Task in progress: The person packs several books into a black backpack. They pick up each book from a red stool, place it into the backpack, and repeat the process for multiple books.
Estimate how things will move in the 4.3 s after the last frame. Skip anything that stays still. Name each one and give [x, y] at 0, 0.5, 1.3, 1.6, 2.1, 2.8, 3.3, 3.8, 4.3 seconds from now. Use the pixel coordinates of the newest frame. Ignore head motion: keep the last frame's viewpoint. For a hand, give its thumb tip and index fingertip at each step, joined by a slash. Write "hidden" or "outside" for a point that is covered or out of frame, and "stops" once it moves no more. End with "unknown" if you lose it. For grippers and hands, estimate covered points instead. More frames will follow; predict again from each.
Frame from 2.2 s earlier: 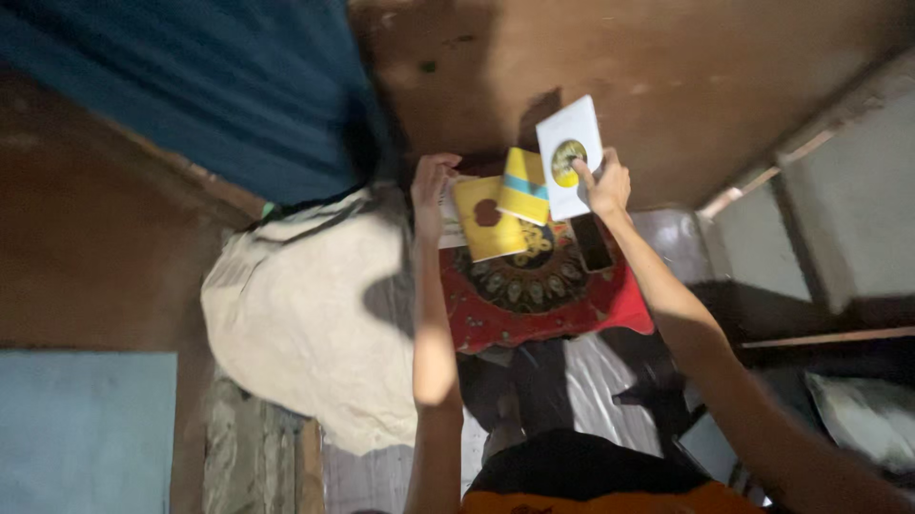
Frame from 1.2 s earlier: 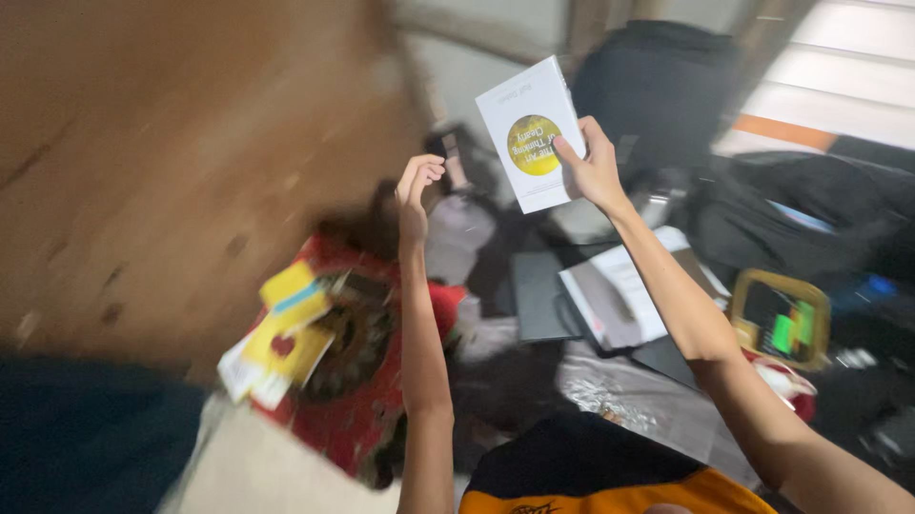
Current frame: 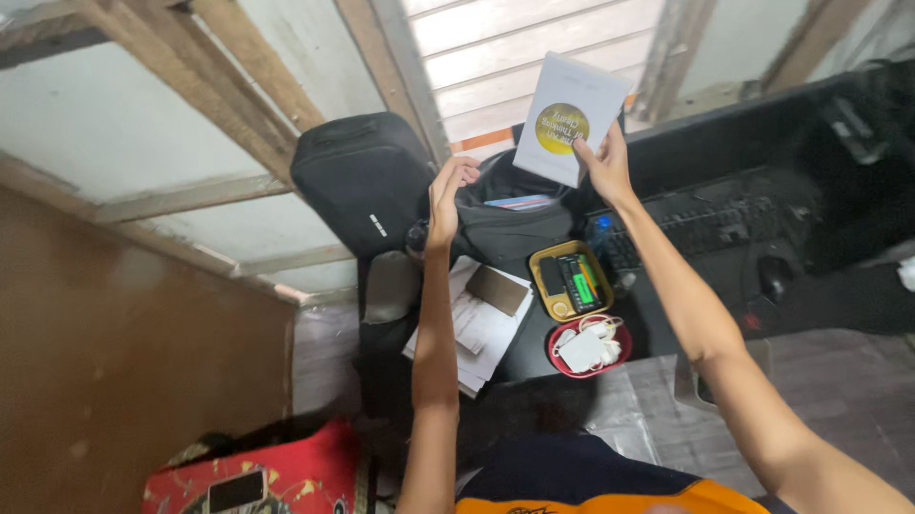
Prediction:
white book with yellow circle: [568, 121] [516, 170] [517, 184] [516, 197] [512, 198] [515, 208] [515, 208] [515, 208] hidden
left hand: [458, 167]/[475, 167] [427, 177]/[446, 176] [412, 187]/[427, 188] [404, 193]/[420, 192] [418, 180]/[435, 179] [435, 174]/[454, 172] [382, 202]/[403, 197] [182, 363]/[205, 344] outside
right hand: [577, 142]/[591, 112] [531, 169]/[529, 151] [528, 178]/[514, 173] [527, 199]/[523, 194] [509, 200]/[512, 182] [626, 100]/[606, 112] [574, 113]/[552, 120] [318, 209]/[308, 219] [30, 503]/outside

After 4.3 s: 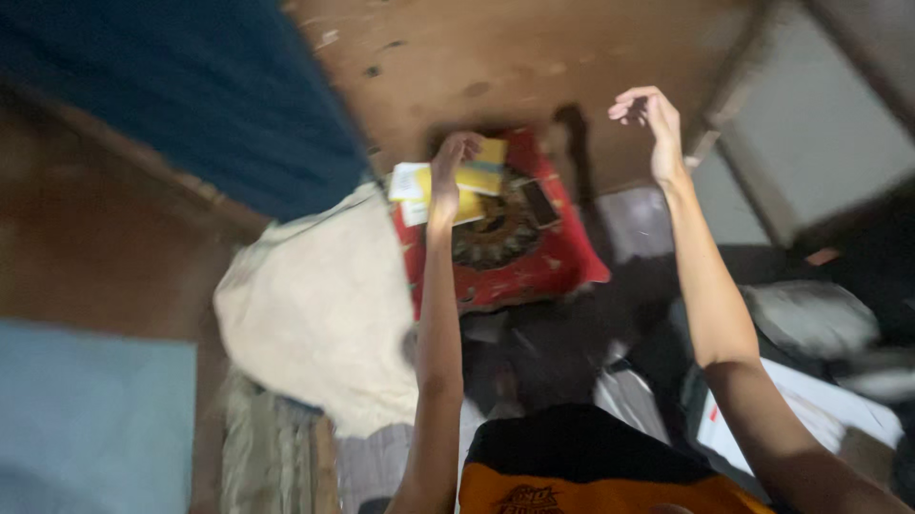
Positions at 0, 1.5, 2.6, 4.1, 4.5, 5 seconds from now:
teal and yellow 80/20 book: [483, 166] [498, 158] [518, 112] outside outside outside
left hand: [460, 143]/[478, 143] [383, 142]/[395, 139] [393, 128]/[411, 127] outside outside outside
right hand: [657, 96]/[624, 101] [473, 164]/[479, 164] [528, 117]/[536, 108] outside outside outside

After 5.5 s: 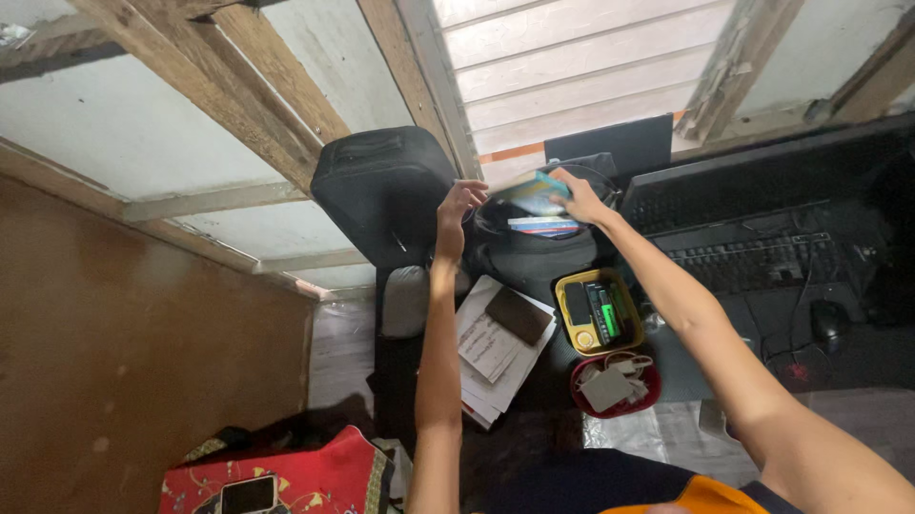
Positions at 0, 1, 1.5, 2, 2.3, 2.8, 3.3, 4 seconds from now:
teal and yellow 80/20 book: [532, 193] [543, 218] [535, 222] [541, 237] stops
left hand: [466, 190]/[484, 189] [459, 195]/[477, 196] [452, 200]/[471, 197] [446, 202]/[469, 198] [399, 239]/[421, 233] [207, 399]/[231, 379] outside outside
right hand: [551, 199]/[550, 180] [538, 221]/[540, 207] [534, 209]/[537, 210] [653, 148]/[628, 152] [594, 173]/[572, 178] [338, 283]/[329, 286] outside outside

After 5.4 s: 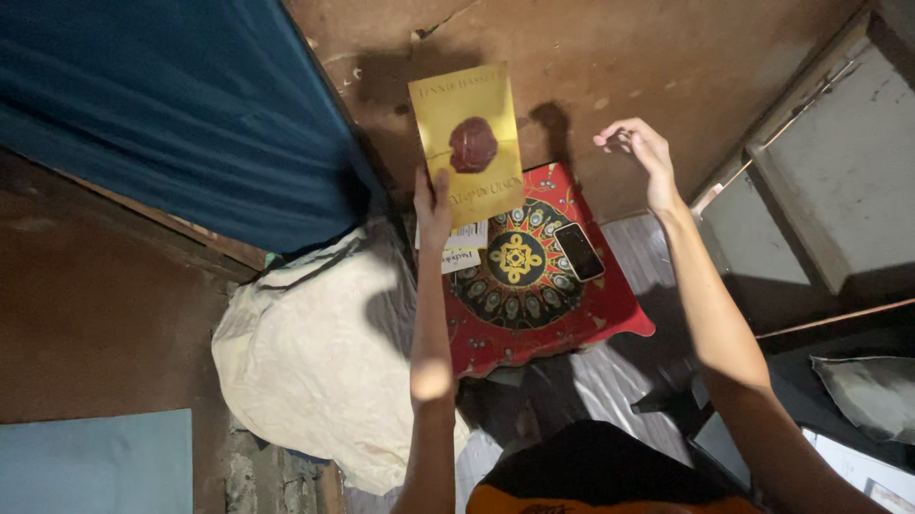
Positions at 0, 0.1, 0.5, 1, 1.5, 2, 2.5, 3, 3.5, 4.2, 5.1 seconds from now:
yellow book with red seal: [469, 144] [480, 144] [571, 155] [620, 159] [810, 240] outside outside outside outside outside outside
left hand: [442, 175]/[434, 162] [450, 175]/[434, 160] [529, 181]/[526, 163] [531, 170]/[541, 153] [650, 188]/[662, 177] outside outside outside outside outside outside
right hand: [635, 133]/[609, 133] [625, 141]/[607, 129] [600, 162]/[597, 141] [658, 175]/[660, 150] [885, 274]/[892, 249] outside outside outside outside outside outside

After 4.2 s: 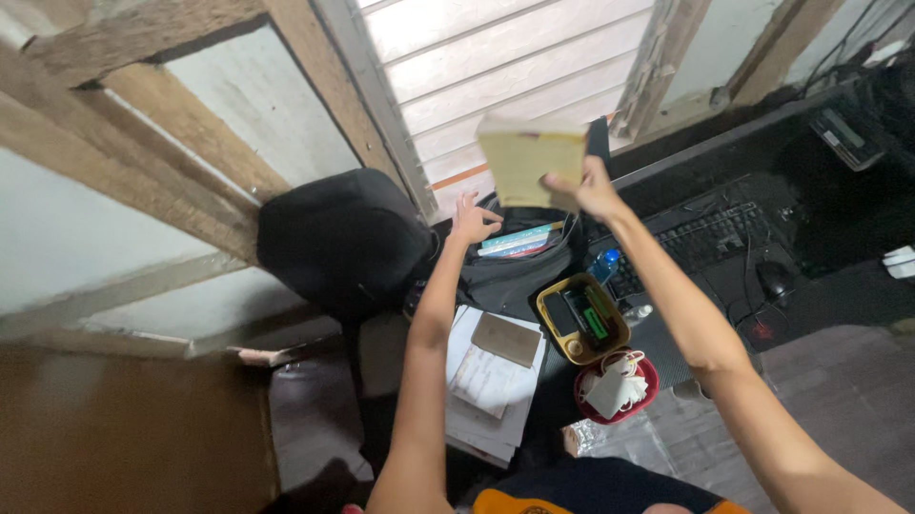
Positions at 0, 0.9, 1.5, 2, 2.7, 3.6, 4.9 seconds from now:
yellow book with red seal: [533, 166] [514, 231] [502, 241] [517, 248] stops
left hand: [498, 229]/[500, 218] [457, 234]/[479, 212] [462, 236]/[479, 221] [446, 190]/[460, 184] [427, 260]/[448, 243] outside outside
right hand: [547, 180]/[545, 171] [528, 232]/[521, 224] [508, 247]/[512, 230] [580, 182]/[565, 192] [641, 197]/[605, 187] [181, 513]/[169, 501] outside

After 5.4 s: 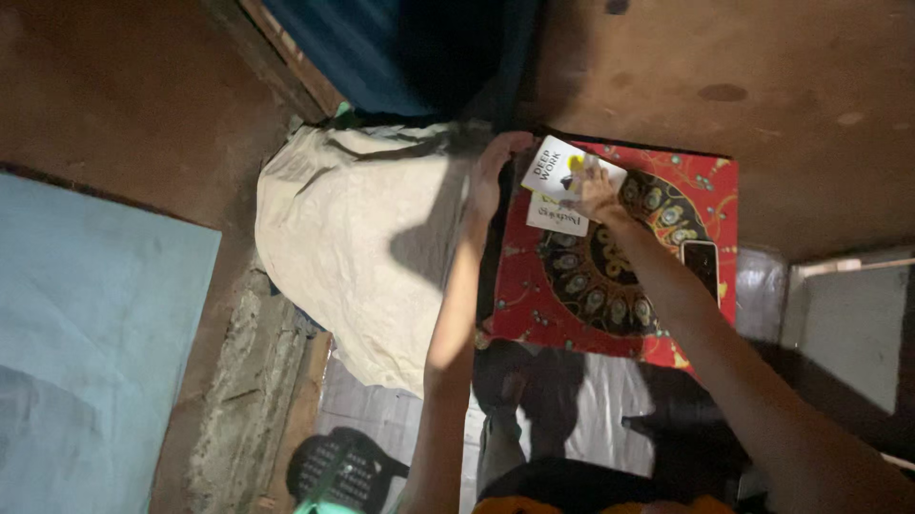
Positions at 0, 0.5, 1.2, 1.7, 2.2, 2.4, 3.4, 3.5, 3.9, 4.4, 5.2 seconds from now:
white and yellow Deep Work book: [572, 174] [584, 181] [773, 249] outside outside outside outside outside outside outside outside
left hand: [504, 150]/[524, 140] [499, 154]/[521, 146] [623, 173]/[648, 171] outside outside outside outside outside outside outside outside
right hand: [556, 209]/[571, 158] [572, 202]/[565, 173] [777, 255]/[800, 232] outside outside outside outside outside outside outside outside

